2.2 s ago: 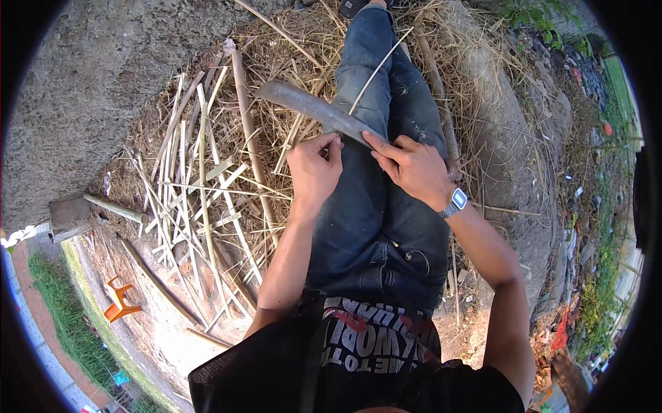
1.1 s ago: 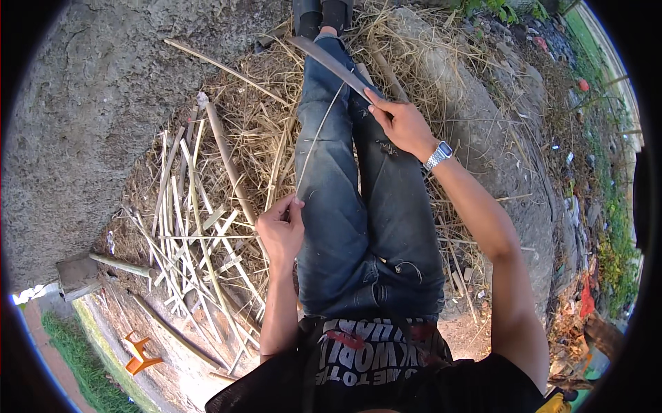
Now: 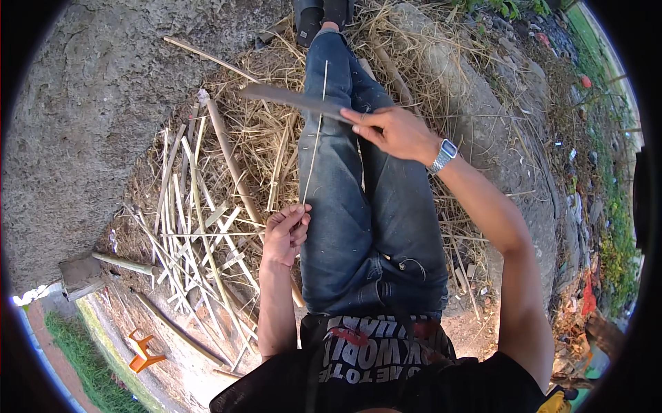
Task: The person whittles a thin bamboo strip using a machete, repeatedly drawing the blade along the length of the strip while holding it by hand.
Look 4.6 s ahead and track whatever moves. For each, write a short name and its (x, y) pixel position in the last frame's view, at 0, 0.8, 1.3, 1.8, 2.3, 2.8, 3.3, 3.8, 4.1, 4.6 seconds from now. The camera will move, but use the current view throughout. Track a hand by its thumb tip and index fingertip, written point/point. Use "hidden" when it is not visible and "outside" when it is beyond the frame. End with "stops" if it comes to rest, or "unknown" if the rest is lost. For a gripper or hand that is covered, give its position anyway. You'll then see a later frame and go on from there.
machete: (300, 101) (299, 99) (305, 99) (324, 71) (348, 45) (300, 111) (311, 87) (299, 111) (319, 70) (334, 55)
thin bamboo strip: (319, 131) (321, 143) (322, 137) (324, 143) (319, 147) (322, 147) (316, 148) (317, 146) (319, 151) (316, 153)
left hand: (300, 206)/(308, 204) (297, 218)/(303, 214) (301, 214)/(305, 212) (302, 214)/(308, 211) (298, 223)/(305, 221) (296, 221)/(303, 218) (291, 223)/(298, 221) (294, 219)/(299, 218) (293, 225)/(300, 224) (291, 229)/(298, 226)
right hand: (360, 130)/(345, 112) (359, 119)/(344, 103) (366, 131)/(352, 112) (373, 116)/(362, 95) (383, 88)/(377, 70) (362, 135)/(348, 118) (367, 115)/(355, 97) (360, 134)/(347, 116) (367, 110)/(357, 92) (374, 97)/(367, 77)

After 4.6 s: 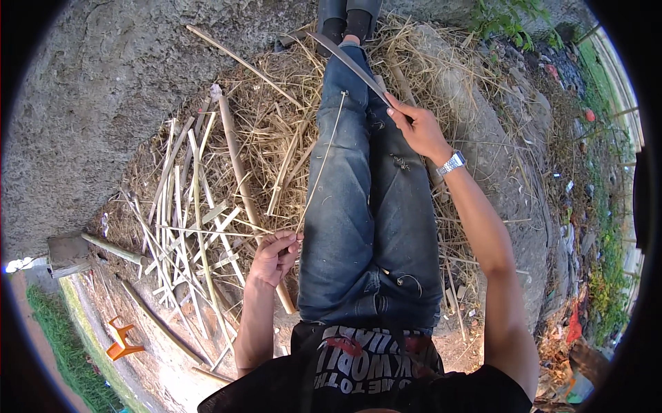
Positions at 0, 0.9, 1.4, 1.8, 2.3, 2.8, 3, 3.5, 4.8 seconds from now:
machete: (354, 67) (320, 118) (325, 108) (334, 94) (307, 167) (297, 192) (315, 135) (330, 105) (358, 71)
thin bamboo strip: (325, 161) (326, 165) (327, 164) (328, 167) (330, 160) (335, 146) (334, 149) (337, 151) (329, 166)
left hand: (292, 234)/(299, 232) (293, 235)/(299, 233) (292, 235)/(300, 235) (292, 237)/(300, 237) (298, 230)/(305, 231) (303, 218)/(310, 219) (303, 217)/(311, 220) (303, 219)/(311, 220) (294, 235)/(302, 235)
right hand: (388, 113)/(383, 93) (381, 150)/(368, 131) (383, 141)/(372, 122) (388, 137)/(378, 119) (373, 187)/(356, 169) (365, 207)/(347, 190) (374, 173)/(360, 152) (385, 140)/(374, 120) (397, 115)/(391, 97)

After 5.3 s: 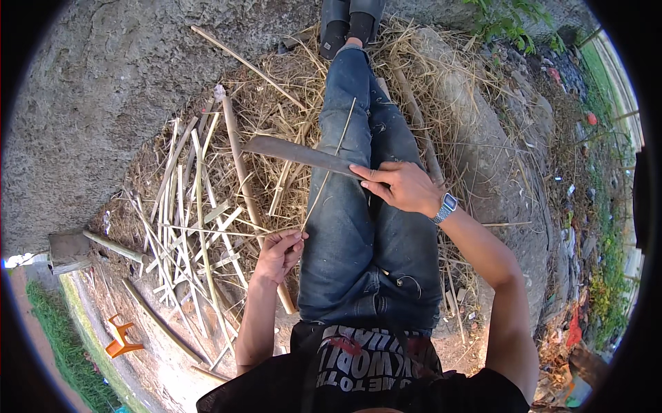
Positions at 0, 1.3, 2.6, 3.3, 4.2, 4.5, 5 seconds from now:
machete: (306, 156) (366, 110) (300, 175) (298, 163) (327, 111) (307, 144) (316, 134)
thin bamboo strip: (332, 165) (270, 149) (349, 139) (347, 139) (340, 142) (339, 138) (340, 144)
left hand: (297, 233)/(304, 234) (288, 154)/(299, 151) (321, 199)/(324, 196) (321, 202)/(326, 197) (317, 204)/(320, 199) (318, 203)/(321, 197) (311, 210)/(312, 199)
right hand: (370, 177)/(356, 158) (386, 194)/(387, 153) (355, 205)/(346, 182) (356, 190)/(348, 171) (367, 160)/(363, 141) (361, 182)/(353, 160) (363, 173)/(356, 153)

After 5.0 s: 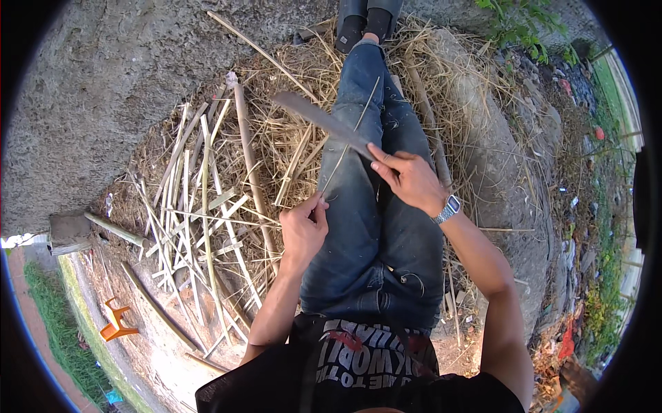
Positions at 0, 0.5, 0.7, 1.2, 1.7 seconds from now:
machete: (329, 124) (312, 145) (368, 80) (333, 118) (301, 149)
thin bamboo strip: (352, 136) (348, 134) (345, 142) (358, 126) (350, 122)
left hand: (319, 201)/(320, 189) (315, 199)/(315, 189) (311, 209)/(312, 197) (326, 184)/(332, 183) (325, 183)/(333, 185)
right hand: (374, 167)/(368, 146) (371, 170)/(363, 149) (399, 127)/(398, 112) (377, 159)/(372, 139) (362, 179)/(354, 157)

